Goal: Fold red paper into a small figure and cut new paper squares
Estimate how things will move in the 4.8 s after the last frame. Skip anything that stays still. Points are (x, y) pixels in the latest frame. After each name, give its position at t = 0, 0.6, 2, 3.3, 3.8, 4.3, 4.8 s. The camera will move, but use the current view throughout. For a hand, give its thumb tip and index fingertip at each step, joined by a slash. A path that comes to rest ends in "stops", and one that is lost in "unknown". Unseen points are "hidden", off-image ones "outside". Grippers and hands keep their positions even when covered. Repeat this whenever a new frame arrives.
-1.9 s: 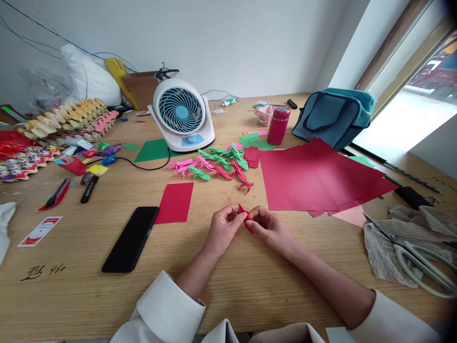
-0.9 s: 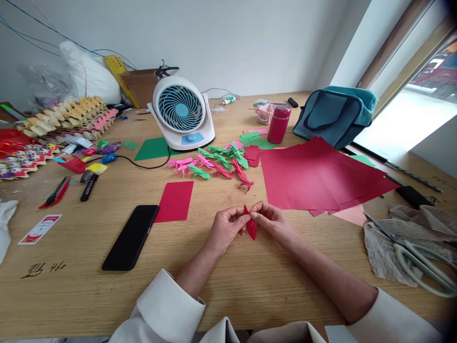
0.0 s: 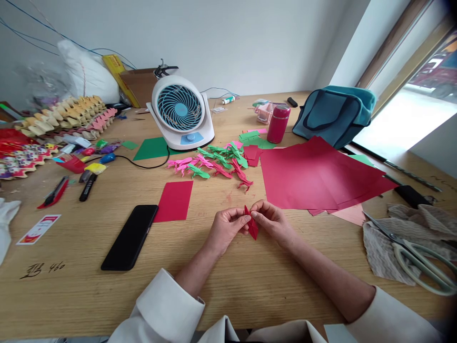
small folded red paper figure: (251, 223) (250, 222) (251, 222) (246, 222) (247, 223) (247, 217) (244, 211)
left hand: (255, 216)/(252, 220) (253, 214)/(251, 217) (253, 215)/(250, 217) (249, 212)/(245, 218) (250, 212)/(244, 219) (251, 213)/(247, 220) (248, 210)/(244, 214)
right hand: (252, 212)/(254, 214) (253, 209)/(252, 214) (250, 212)/(253, 214) (244, 219)/(251, 227) (244, 220)/(250, 230) (245, 218)/(252, 229) (243, 222)/(251, 233)

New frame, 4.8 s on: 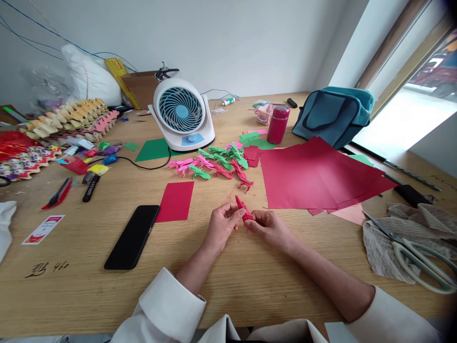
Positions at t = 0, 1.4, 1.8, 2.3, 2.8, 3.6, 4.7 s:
right hand: (243, 222)/(251, 232) (248, 229)/(236, 228) (246, 231)/(236, 227) (245, 232)/(237, 231) (245, 232)/(252, 223) (245, 232)/(246, 232) (245, 229)/(249, 231)

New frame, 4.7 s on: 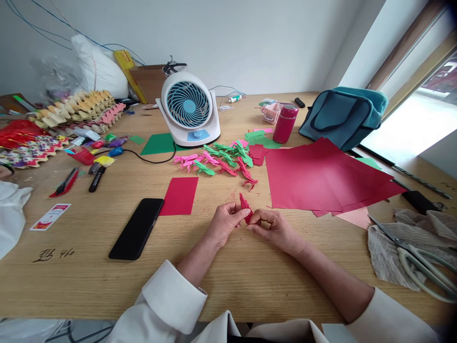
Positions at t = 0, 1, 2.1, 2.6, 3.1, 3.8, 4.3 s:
right hand: (249, 226)/(253, 229) (250, 225)/(253, 228) (247, 223)/(250, 223) (248, 222)/(248, 224) (248, 221)/(249, 225) (249, 217)/(246, 227) (254, 210)/(257, 213)

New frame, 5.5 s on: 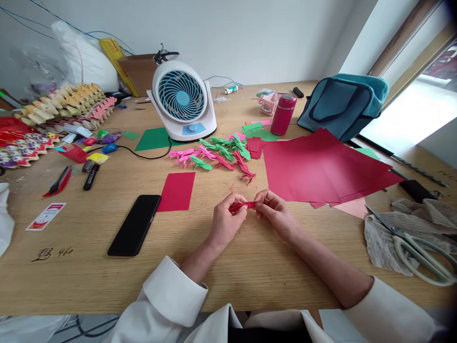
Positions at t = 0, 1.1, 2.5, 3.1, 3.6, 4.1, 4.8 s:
small folded red paper figure: (243, 205) (255, 205) (249, 215) (250, 217) (253, 227) (255, 223) (254, 223)
left hand: (245, 208)/(246, 207) (248, 207)/(258, 206) (252, 213)/(255, 205) (252, 214)/(250, 216) (253, 228)/(256, 230) (249, 240)/(256, 232) (248, 241)/(257, 232)
right hand: (254, 204)/(257, 203) (258, 199)/(260, 205) (254, 205)/(256, 205) (254, 207)/(260, 210) (261, 218)/(263, 223) (265, 217)/(263, 222) (261, 220)/(263, 222)

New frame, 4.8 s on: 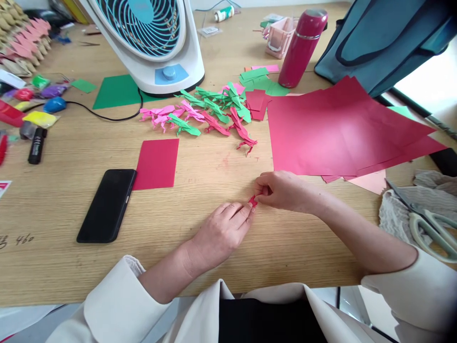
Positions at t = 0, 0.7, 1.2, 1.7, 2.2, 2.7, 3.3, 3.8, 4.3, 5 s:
left hand: (247, 224)/(256, 212) (247, 224)/(256, 212) (247, 222)/(255, 212) (248, 222)/(256, 212) (251, 218)/(255, 211) (250, 216)/(257, 206) (251, 217)/(260, 204) (250, 218)/(260, 204) (251, 218)/(260, 204) (265, 224)/(262, 207)
right hand: (262, 198)/(264, 200) (263, 198)/(266, 203) (260, 200)/(260, 205) (258, 202)/(260, 207) (267, 212)/(260, 211) (273, 213)/(264, 212) (272, 212)/(266, 211) (275, 214)/(265, 211) (278, 215)/(268, 212) (280, 216)/(264, 206)

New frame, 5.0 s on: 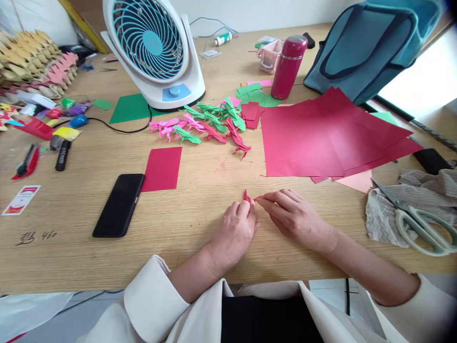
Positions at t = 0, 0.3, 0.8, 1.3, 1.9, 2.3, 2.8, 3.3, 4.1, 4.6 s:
small folded red paper figure: (247, 199) (248, 207) (254, 208) (252, 204) (257, 204) (258, 204) (258, 204) (258, 206) (257, 204) (254, 204)
left hand: (258, 221)/(255, 206) (242, 218)/(255, 209) (246, 221)/(254, 210) (244, 212)/(249, 205) (251, 206)/(251, 207) (250, 204)/(251, 209) (249, 206)/(252, 210) (248, 206)/(253, 210) (252, 208)/(253, 211) (252, 219)/(257, 212)

